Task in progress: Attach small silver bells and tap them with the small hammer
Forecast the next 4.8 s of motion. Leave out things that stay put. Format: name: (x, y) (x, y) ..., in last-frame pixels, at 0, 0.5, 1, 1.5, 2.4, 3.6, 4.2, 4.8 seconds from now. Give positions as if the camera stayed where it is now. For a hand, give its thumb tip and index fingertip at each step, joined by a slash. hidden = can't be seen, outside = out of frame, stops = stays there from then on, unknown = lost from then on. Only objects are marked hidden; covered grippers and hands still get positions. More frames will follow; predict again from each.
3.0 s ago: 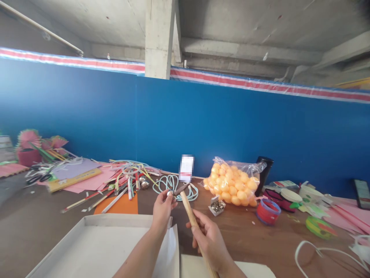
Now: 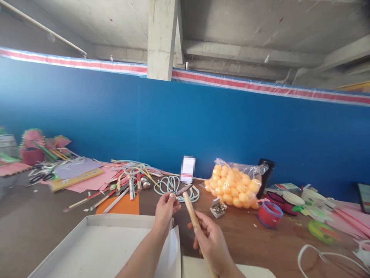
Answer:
small wooden-handled hammer: (196, 224) (196, 223) (197, 227) (195, 232) (196, 233) (192, 235) stops
right hand: (194, 224)/(193, 210) (195, 225)/(194, 210) (196, 225)/(193, 215) (193, 232)/(189, 221) (195, 232)/(191, 224) (216, 208)/(213, 205) (218, 205)/(216, 207) (220, 203)/(218, 206)

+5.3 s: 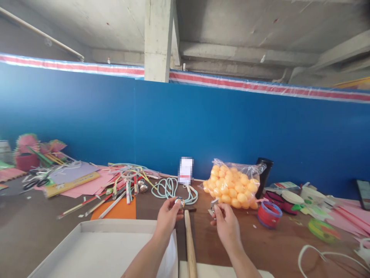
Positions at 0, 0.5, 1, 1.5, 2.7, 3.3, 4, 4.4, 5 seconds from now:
small ball studded with silver pieces: (180, 203) (181, 204) (187, 207) (191, 209) (192, 211) stops
left hand: (180, 199)/(179, 198) (181, 200)/(180, 200) (186, 203)/(187, 203) (189, 205)/(191, 204) (190, 206)/(193, 210) (191, 206)/(193, 211) (192, 206)/(193, 212) stops
right hand: (216, 204)/(215, 209) (219, 204)/(220, 204) (210, 207)/(209, 209) (201, 210)/(198, 214) (198, 213)/(197, 216) stops

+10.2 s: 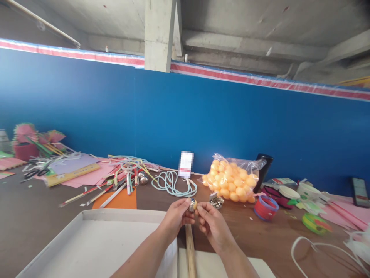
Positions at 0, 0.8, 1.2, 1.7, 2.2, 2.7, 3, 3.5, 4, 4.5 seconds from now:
small wooden-handled hammer: (189, 231) (189, 231) (189, 231) (189, 231) (189, 231) (189, 231) (189, 231) (198, 223) (196, 212) (198, 211)
small ball studded with silver pieces: (193, 205) (193, 207) (193, 206) (194, 207) (194, 207) (193, 204) (189, 199) (179, 192) (177, 189) (175, 190)
left hand: (190, 198)/(194, 205) (192, 199)/(195, 205) (193, 200)/(196, 205) (193, 201)/(196, 206) (194, 202)/(196, 205) (191, 198)/(196, 201) (186, 196)/(188, 198) (177, 190)/(178, 190) (176, 189)/(175, 188) (174, 189)/(174, 188)
right hand: (200, 206)/(198, 209) (200, 206)/(199, 210) (200, 206)/(199, 210) (200, 207)/(199, 211) (199, 207)/(199, 211) (201, 203)/(200, 207) (192, 224)/(196, 222) (195, 222)/(194, 222) (194, 216)/(195, 203) (193, 220)/(195, 204)

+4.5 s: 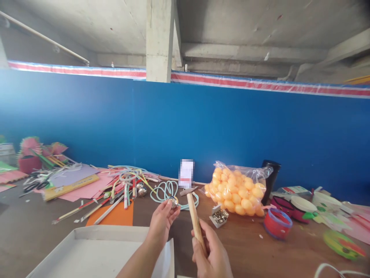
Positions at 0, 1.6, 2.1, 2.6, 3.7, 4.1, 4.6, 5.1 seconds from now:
small wooden-handled hammer: (197, 229) hidden hidden (196, 222) (195, 228) (196, 228) (198, 230) (194, 252)

